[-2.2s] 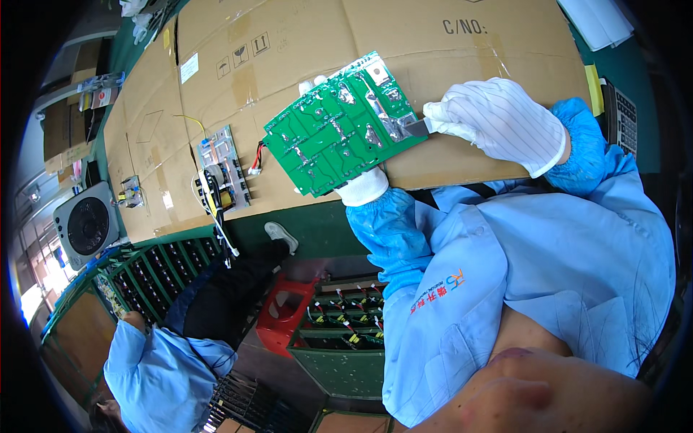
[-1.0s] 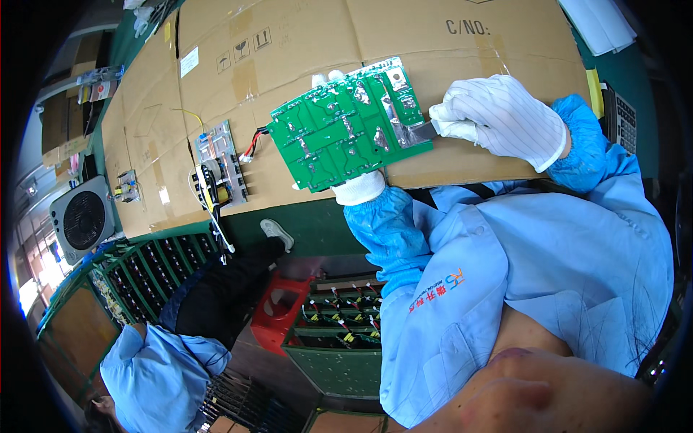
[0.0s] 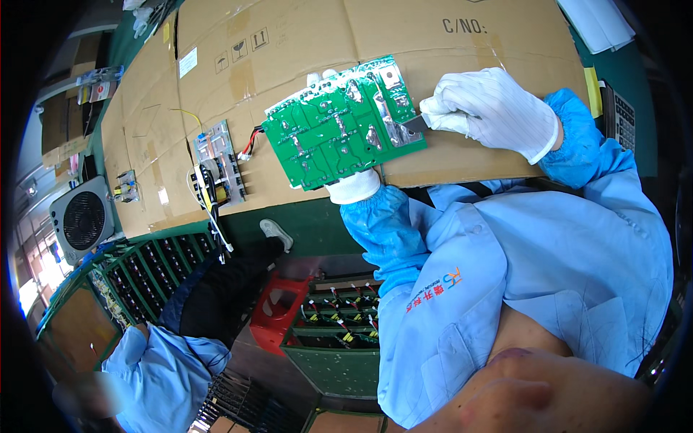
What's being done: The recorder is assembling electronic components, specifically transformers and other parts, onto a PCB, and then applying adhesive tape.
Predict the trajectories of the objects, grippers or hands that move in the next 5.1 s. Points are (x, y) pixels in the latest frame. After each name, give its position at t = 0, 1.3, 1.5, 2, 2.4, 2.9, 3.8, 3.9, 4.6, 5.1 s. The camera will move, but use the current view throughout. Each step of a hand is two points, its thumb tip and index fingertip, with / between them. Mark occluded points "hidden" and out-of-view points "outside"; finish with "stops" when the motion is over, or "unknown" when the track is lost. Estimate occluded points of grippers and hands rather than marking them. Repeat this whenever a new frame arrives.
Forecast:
metal scraper blade with white taped handle: (422, 122) (429, 126) (422, 117) (428, 126) (424, 121) (421, 116) (431, 124) (429, 129) (427, 131) (429, 136)

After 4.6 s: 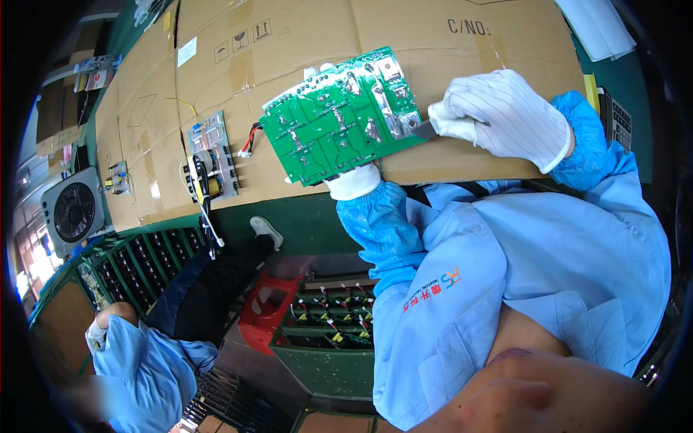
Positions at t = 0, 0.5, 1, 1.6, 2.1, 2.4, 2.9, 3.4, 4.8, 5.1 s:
metal scraper blade with white taped handle: (429, 128) (431, 133) (429, 127) (438, 121) (425, 79) (438, 51) (434, 47) stops
right hand: (446, 127)/(448, 111) (447, 134)/(452, 120) (447, 128)/(450, 113) (453, 121)/(457, 107) (442, 83)/(446, 72) (448, 60)/(432, 55) (423, 65)/(417, 81) (420, 66)/(408, 75) (414, 72)/(396, 65) (415, 67)/(397, 61)

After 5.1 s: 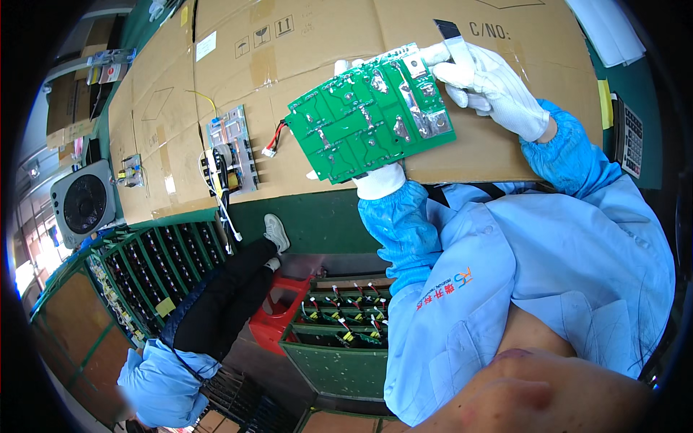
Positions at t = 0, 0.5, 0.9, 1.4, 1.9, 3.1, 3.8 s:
large green circuit board with transformers and cable: (371, 116) (374, 113) (374, 112) (419, 82) (385, 103) stops
metal scraper blade with white taped handle: (458, 47) (457, 38) (458, 38) (417, 14) outside (402, 29) (413, 47)
left hand: (348, 108)/(344, 70) (334, 123)/(348, 74) (323, 128)/(348, 72) (397, 106)/(391, 72) (369, 163)/(341, 113) (429, 134)/(360, 108) (422, 129)/(374, 99)
right hand: (442, 67)/(422, 61) (442, 60)/(426, 53) (446, 56)/(430, 51) (412, 30)/(384, 27) outside (405, 55)/(386, 35) (412, 62)/(410, 44)

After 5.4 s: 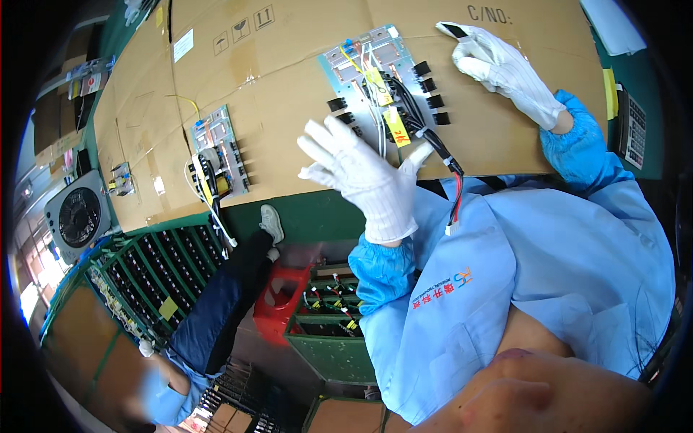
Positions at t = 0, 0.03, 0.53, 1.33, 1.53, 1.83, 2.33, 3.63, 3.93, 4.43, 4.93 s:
large green circuit board with transformers and cable: (379, 92) (379, 92) (379, 92) (379, 92) (379, 92) (371, 96) (379, 84) (215, 161) stops
metal scraper blade with white taped handle: (468, 39) (467, 40) (466, 39) (466, 38) (466, 36) (464, 36) (472, 32) (442, 12) outside (367, 148) (414, 52)
left hand: (420, 147)/(328, 120) (420, 151)/(320, 129) (317, 168)/(291, 150) (290, 132)/(259, 126) (289, 151)/(256, 146) (411, 95)/(336, 77) (384, 89)/(327, 61) (162, 213)/(123, 193) (169, 215)/(191, 112) (251, 149)/(323, 63) (382, 81)/(364, 44)
right hand: (455, 63)/(450, 41) (457, 62)/(453, 42) (459, 62)/(452, 52) (460, 59)/(446, 40) (460, 60)/(448, 44) (456, 66)/(437, 40) (464, 55)/(446, 35) (429, 32)/(408, 25) (414, 17)/(377, 11) (380, 124)/(315, 118) (434, 61)/(392, 23)

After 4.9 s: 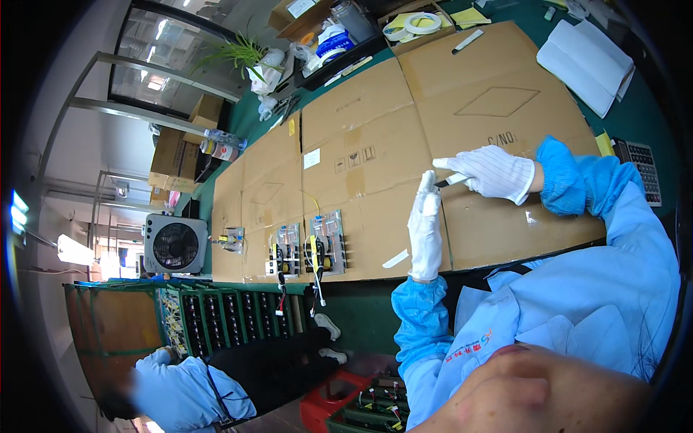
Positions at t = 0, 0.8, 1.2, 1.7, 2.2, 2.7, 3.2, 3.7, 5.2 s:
metal scraper blade with white taped handle: (455, 179) (477, 169) stops
roll of white tape: (422, 23) (418, 20) (402, 26) (412, 19) stops
black smartphone: hidden hidden hidden (408, 16) (414, 14) (416, 10) (426, 10) (435, 10) hidden
left hand: (431, 197)/(426, 176) (445, 159)/(441, 147) (443, 167)/(440, 151) (450, 170)/(449, 153) (449, 167)/(449, 154) (448, 168)/(448, 156) (451, 170)/(450, 153) (451, 170)/(449, 154) (418, 290)/(390, 290)
right hand: (470, 183)/(441, 161) (419, 16)/(416, 6) (399, 27)/(395, 19) (419, 23)/(417, 11) (420, 24)/(423, 10) (420, 23)/(427, 2) (432, 23)/(438, 5) outside (364, 239)/(356, 243)

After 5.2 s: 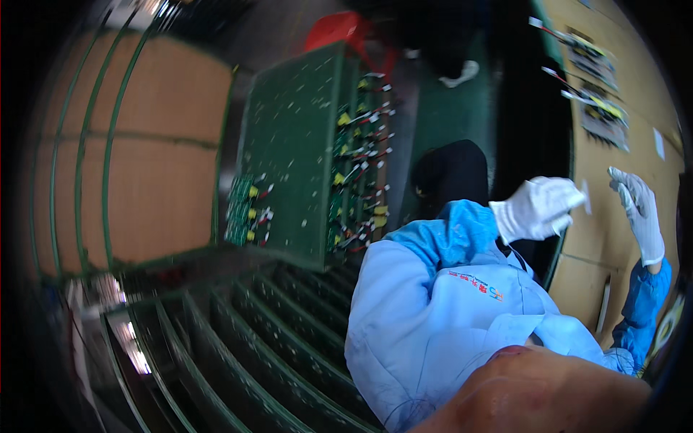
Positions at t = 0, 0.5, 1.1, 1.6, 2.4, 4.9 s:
small green circuit board with yellow transformers: (240, 213) (240, 213) (240, 213) (240, 213) (288, 204) hidden
small green circuit board with yellow transformers: (238, 234) (238, 234) (238, 234) (238, 234) (238, 234) (446, 105)
left hand: (568, 224)/(581, 199) (292, 214)/(275, 227) (279, 189)/(279, 198) (268, 212)/(266, 222) (310, 214)/(319, 213) outside
right hand: (621, 191)/(615, 174) (461, 186)/(457, 184) (434, 206)/(430, 199) (439, 211)/(430, 204) (309, 206)/(324, 215) unknown

